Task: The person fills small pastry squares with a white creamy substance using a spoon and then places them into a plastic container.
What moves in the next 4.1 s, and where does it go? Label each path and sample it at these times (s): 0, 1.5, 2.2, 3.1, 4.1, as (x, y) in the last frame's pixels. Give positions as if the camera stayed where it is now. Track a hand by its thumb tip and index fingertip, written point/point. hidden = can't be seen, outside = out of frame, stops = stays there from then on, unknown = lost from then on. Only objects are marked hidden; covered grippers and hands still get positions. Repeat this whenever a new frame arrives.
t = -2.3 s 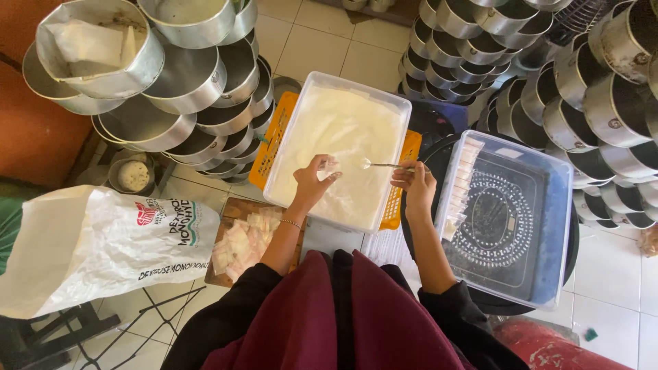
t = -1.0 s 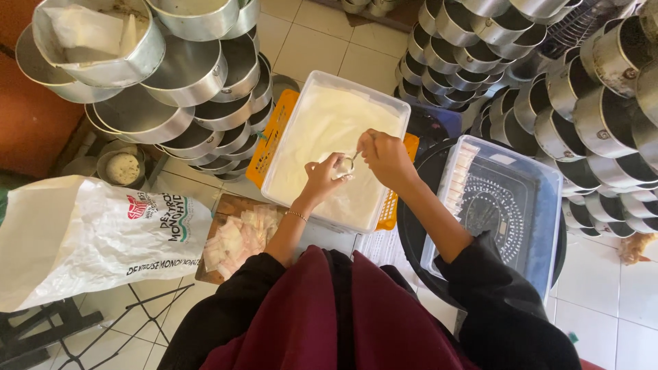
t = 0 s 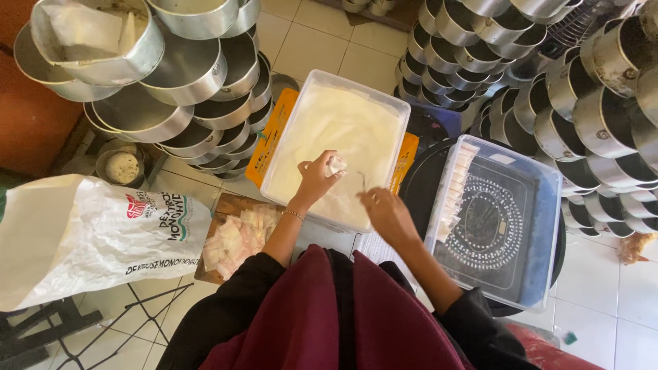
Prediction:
metal spoon: (364, 189) (365, 213) stops
small clear plastic pouch: (335, 165) (350, 174) stops
left hand: (345, 175)/(339, 157) (345, 172)/(344, 165) stops
right hand: (368, 204)/(363, 195) (363, 168)/(365, 165) (358, 165)/(357, 166) (357, 166)/(357, 166) (351, 169)/(353, 168)

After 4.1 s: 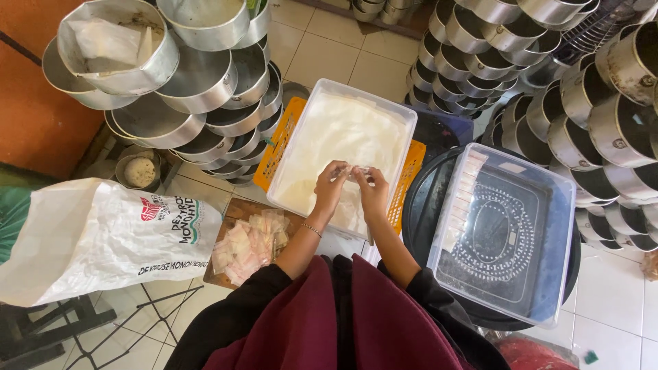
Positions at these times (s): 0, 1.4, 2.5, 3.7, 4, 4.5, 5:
small clear plastic pouch: (352, 177) (355, 176) (358, 175) (454, 223) (446, 233) (446, 234) (439, 234)
left hand: (349, 169)/(349, 167) (355, 167)/(356, 169) (356, 163)/(356, 164) (445, 214)/(450, 208) (445, 224)/(447, 219) (440, 234)/(447, 226) (299, 164)/(299, 155)
right hand: (356, 171)/(357, 171) (363, 169)/(361, 168) (367, 165)/(365, 167) (460, 227)/(461, 227) (444, 234)/(448, 234) (453, 230)/(462, 225) (344, 181)/(344, 176)

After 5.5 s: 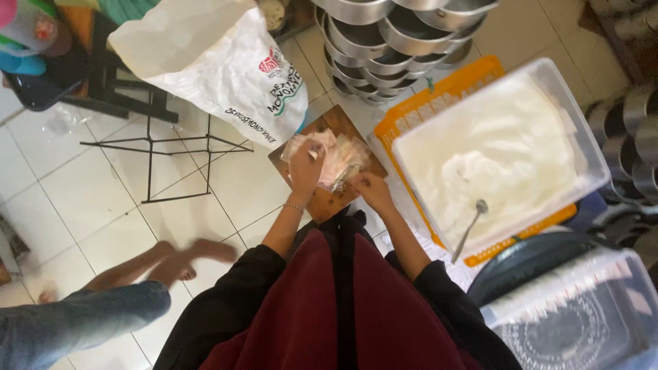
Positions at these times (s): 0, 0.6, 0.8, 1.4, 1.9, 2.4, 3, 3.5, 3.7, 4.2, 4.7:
small clear plastic pouch: hidden hidden (342, 147) (345, 145) (332, 146) (354, 138) (503, 207) (506, 223) (506, 223) (508, 221) (511, 222)
left hand: (323, 149)/(320, 148) (335, 154)/(332, 145) (335, 149)/(332, 137) (336, 147)/(336, 143) (329, 153)/(328, 151) (353, 155)/(351, 148) (500, 207)/(506, 199) (505, 222)/(503, 218) (502, 224)/(498, 219) (510, 224)/(507, 221) (517, 219)/(513, 223)
right hand: (356, 182)/(354, 180) (352, 150)/(356, 147) (350, 148)/(359, 138) (345, 148)/(350, 139) (335, 158)/(336, 145) (358, 156)/(359, 140) (511, 212)/(510, 201) (504, 231)/(520, 222) (506, 233)/(519, 224) (513, 233)/(518, 222) (515, 229)/(517, 222)

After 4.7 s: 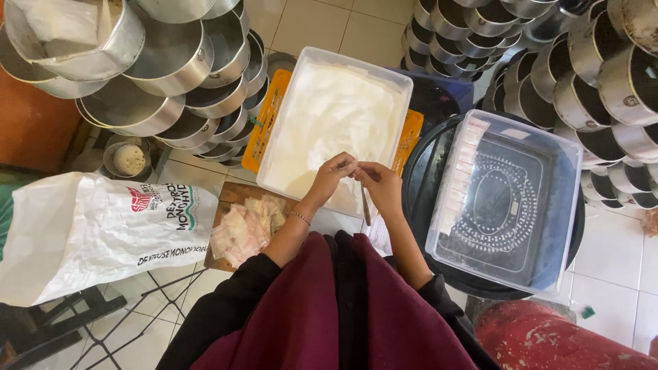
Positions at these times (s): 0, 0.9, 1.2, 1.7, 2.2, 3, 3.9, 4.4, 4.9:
metal spoon: (364, 198) (364, 198) (364, 198) (364, 198) (364, 198) (364, 198) (371, 178) (381, 168) (363, 159)
small clear plastic pouch: (354, 169) (357, 169) (356, 169) (356, 164) (358, 164) (354, 164) (325, 154) (314, 153) (310, 152)
left hand: (353, 164)/(355, 168) (359, 171)/(348, 167) (357, 187)/(363, 155) (362, 181)/(359, 150) (360, 176)/(361, 153) (359, 177)/(357, 158) (335, 161)/(325, 145) (325, 159)/(315, 145) (323, 159)/(313, 142)
right hand: (359, 171)/(359, 165) (367, 162)/(371, 163) (366, 165)/(372, 164) (367, 168)/(364, 162) (360, 169)/(362, 161) (362, 169)/(361, 166) (372, 193)/(370, 191) (377, 170)/(376, 167) (373, 157)/(364, 158)

